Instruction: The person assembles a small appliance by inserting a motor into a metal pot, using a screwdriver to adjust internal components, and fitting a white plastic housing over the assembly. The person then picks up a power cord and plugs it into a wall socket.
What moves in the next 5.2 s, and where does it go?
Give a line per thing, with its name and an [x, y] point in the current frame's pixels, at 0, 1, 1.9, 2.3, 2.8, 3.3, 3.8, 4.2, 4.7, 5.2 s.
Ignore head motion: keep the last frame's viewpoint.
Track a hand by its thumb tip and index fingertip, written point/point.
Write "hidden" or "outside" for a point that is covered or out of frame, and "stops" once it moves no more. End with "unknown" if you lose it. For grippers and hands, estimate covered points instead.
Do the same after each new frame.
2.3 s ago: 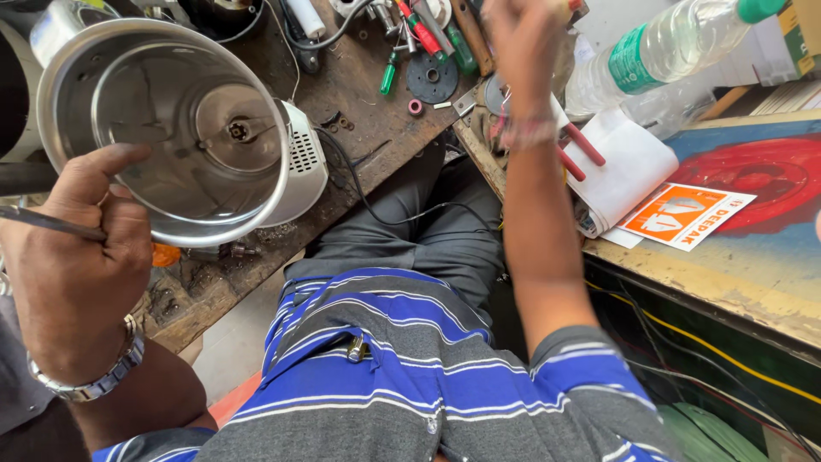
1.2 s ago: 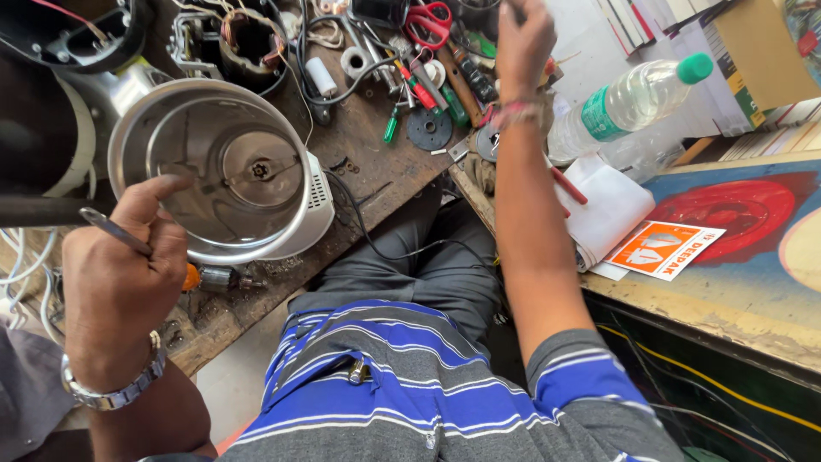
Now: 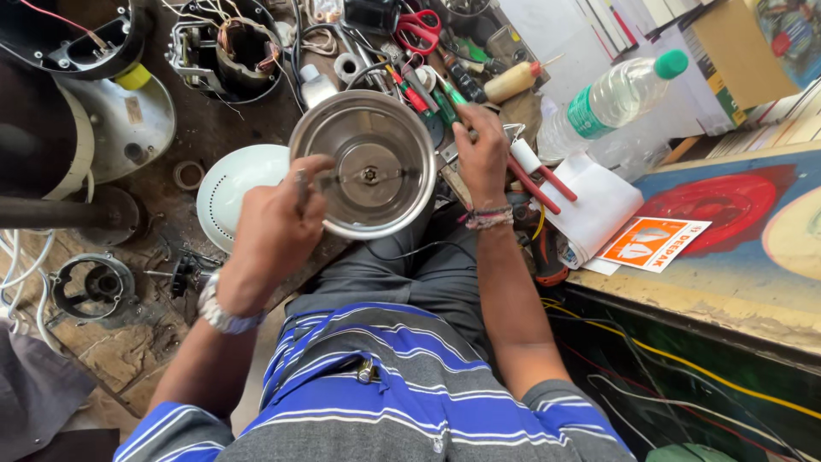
steel mixer jar with handle: [363, 164] [381, 127] stops
long screwdriver with amber handle: [303, 195] [332, 170] [268, 224] [337, 250] [418, 211] [405, 213] [398, 224] [395, 225] [391, 230] [399, 223]
white vented plastic housing: [237, 193] [237, 193] [237, 193] [237, 193] [268, 194] [274, 176] [278, 157] [279, 160] [246, 181] [264, 219]
left hand: [316, 193]/[326, 160] [349, 163]/[363, 142] [297, 213]/[299, 187] [345, 217]/[363, 193] [326, 259]/[312, 199] [313, 229]/[300, 164] [278, 206]/[268, 134] [277, 211]/[273, 136] [261, 249]/[274, 162] [313, 268]/[298, 215]
right hand: [459, 125]/[463, 110] [509, 180]/[530, 147] [522, 183]/[547, 144] [384, 265]/[390, 237] [389, 255]/[393, 251] [382, 261]/[384, 255] [379, 266]/[382, 260] [376, 266]/[379, 261] [378, 265]/[381, 262] [383, 261]/[386, 256]

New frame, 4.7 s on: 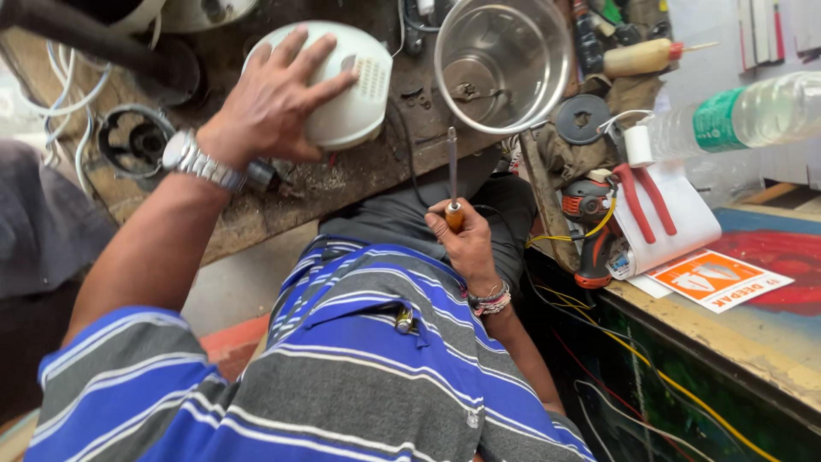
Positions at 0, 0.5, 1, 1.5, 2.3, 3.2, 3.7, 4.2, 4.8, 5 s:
steel mixer jar with handle: [502, 63] [502, 63] [502, 63] [502, 63] outside [501, 163] [505, 169] stops
long screwdriver with amber handle: [453, 185] [462, 181] [455, 189] [461, 191] [529, 163] [630, 188] [636, 192] [640, 183] stops
white vented plastic housing: [321, 85] [324, 131] [327, 127] [328, 134] stops
left hand: [315, 163]/[359, 73] [357, 198]/[362, 139] [364, 196]/[366, 129] [451, 154]/[463, 73] [319, 61]/[267, 19] [377, 30]/outside outside outside [407, 69]/[428, 24] [406, 68]/[417, 40]
right hand: [428, 217]/[431, 214] [434, 214]/[437, 210] [434, 218]/[437, 215] [438, 221]/[441, 218] [501, 211]/[507, 197] [524, 202]/[550, 204] [531, 203]/[555, 205] [537, 199]/[561, 194] [541, 198]/[564, 193] [543, 197]/[566, 192]

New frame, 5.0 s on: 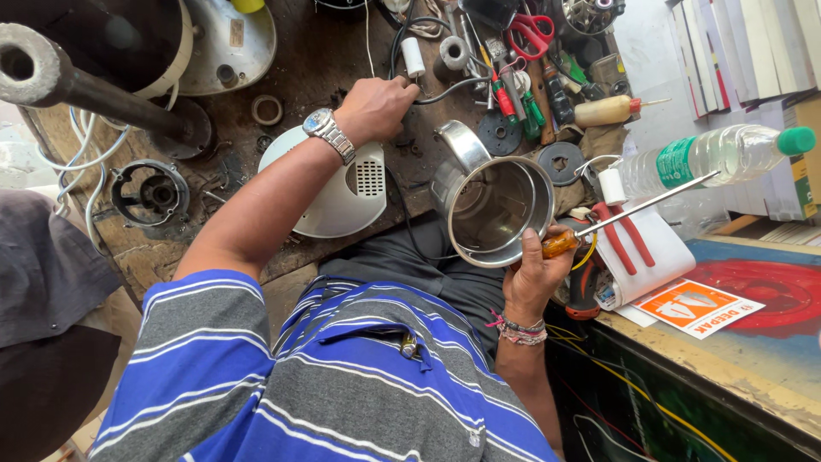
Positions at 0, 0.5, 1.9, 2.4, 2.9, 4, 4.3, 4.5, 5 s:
steel mixer jar with handle: [495, 208] [499, 208] [497, 203] [505, 203] [505, 205] [477, 165] [460, 138] stops
long screwdriver with amber handle: [621, 216] [624, 216] [621, 214] [618, 241] [617, 240] [592, 188] [573, 155] [567, 139] [506, 196]
looped black power cord: [423, 99] [390, 57] [403, 81] [392, 80] stops
left hand: [399, 121]/[409, 96] [361, 59]/[372, 52] [370, 50]/[375, 18] [387, 133]/[378, 145] [417, 128]/[410, 135] [316, 89]/[313, 85] [338, 97]/[339, 103] [344, 98]/[350, 107] [401, 189]/[399, 120]
right hand: [530, 234]/[550, 229] [535, 233]/[555, 228] [534, 229]/[549, 226] [538, 241]/[553, 234] [538, 241]/[554, 235] [507, 204]/[521, 202] [493, 177]/[506, 173] [495, 167]/[506, 161] [480, 224]/[478, 216]

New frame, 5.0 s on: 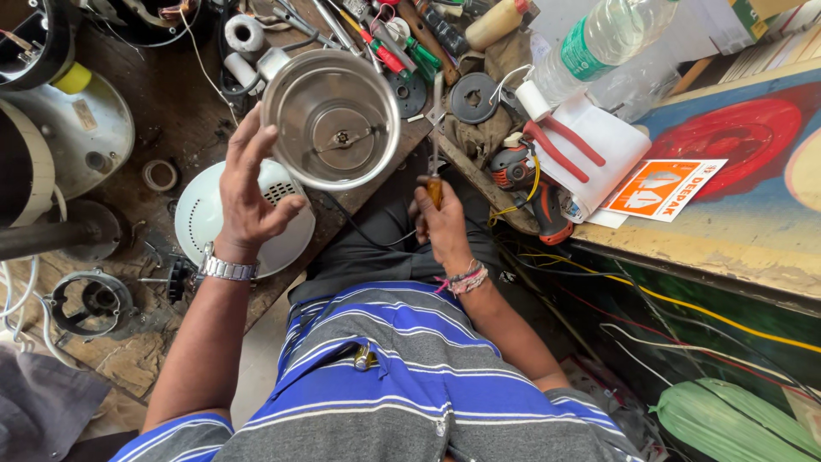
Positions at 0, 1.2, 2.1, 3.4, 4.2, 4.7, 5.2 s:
steel mixer jar with handle: [331, 121] [293, 143] [294, 143] [293, 156] [294, 155] stops
long screwdriver with amber handle: [435, 148] [411, 126] [446, 109] [406, 106] [408, 162] [377, 116] [408, 152]
small green screwdriver: hidden [370, 110] hidden [351, 100] [335, 98] stops
left hand: [306, 197]/[271, 128] [271, 169]/[253, 158] [271, 170]/[254, 158] [271, 178]/[254, 172] [271, 175]/[254, 172] [275, 172]/[254, 170] [278, 170]/[257, 170]
right hand: [420, 188]/[418, 178] [418, 158]/[421, 125] [455, 144]/[460, 115] [420, 130]/[415, 106] [425, 189]/[422, 165] [397, 157]/[395, 133] [423, 183]/[423, 161]

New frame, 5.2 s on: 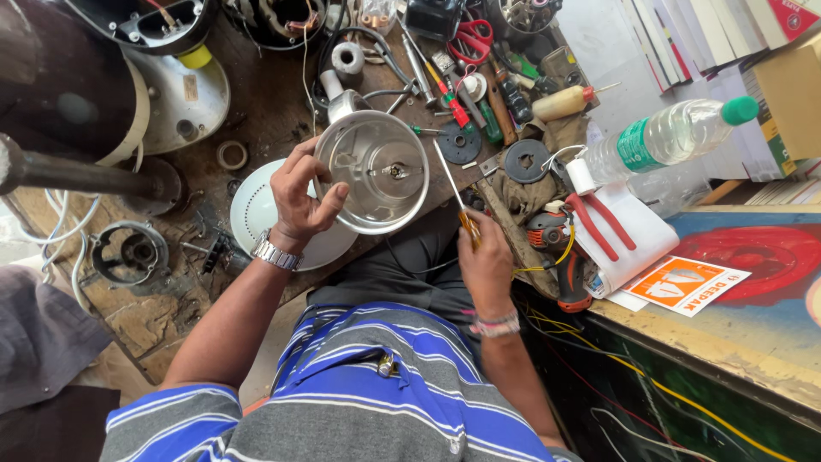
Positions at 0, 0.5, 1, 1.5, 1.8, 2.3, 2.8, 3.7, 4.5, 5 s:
steel mixer jar with handle: [371, 172] [378, 173] [407, 171] [413, 152] [412, 159] stops
long screwdriver with amber handle: [458, 196] [427, 132] hidden hidden hidden hidden hidden hidden hidden hidden
left hand: [347, 183]/[325, 178] [357, 194]/[337, 174] [384, 228]/[369, 162] [380, 207]/[343, 124] [379, 206]/[351, 120] [374, 205]/[354, 123] [362, 181]/[339, 114] [338, 154]/[320, 110] [341, 153]/[322, 113] [338, 155]/[319, 119]
right hand: [464, 228]/[470, 209] [436, 174]/[443, 155] [440, 186]/[458, 152] [417, 218]/[441, 169] [416, 218]/[432, 203] [415, 220]/[429, 201] [421, 249]/[479, 202] [395, 333]/[392, 294] [426, 284]/[429, 268] [446, 213]/[454, 200]

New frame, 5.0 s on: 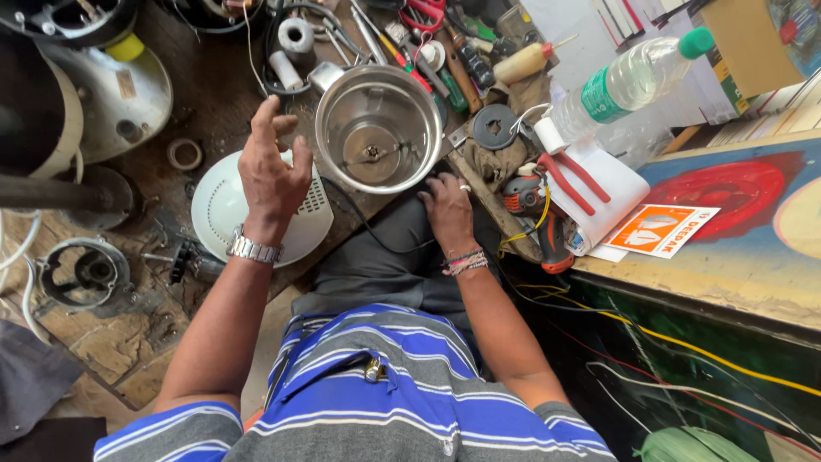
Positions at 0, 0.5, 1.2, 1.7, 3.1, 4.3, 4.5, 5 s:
steel mixer jar with handle: [377, 130] [377, 130] [377, 130] [377, 130] [429, 175] [431, 173] [413, 187] [386, 175]
left hand: [300, 138]/[273, 100] [301, 140]/[277, 103] [296, 135]/[283, 107] [295, 136]/[282, 108] [274, 154]/[258, 132] [279, 162]/[272, 178] [283, 169]/[265, 148] [360, 234]/[350, 205]
right hand: [420, 189]/[426, 175] [428, 194]/[431, 176] [496, 51]/[483, 41] [493, 35]/[500, 10] [436, 231]/[451, 212] [437, 230]/[450, 211] [424, 240]/[435, 219] [395, 250]/[415, 199]

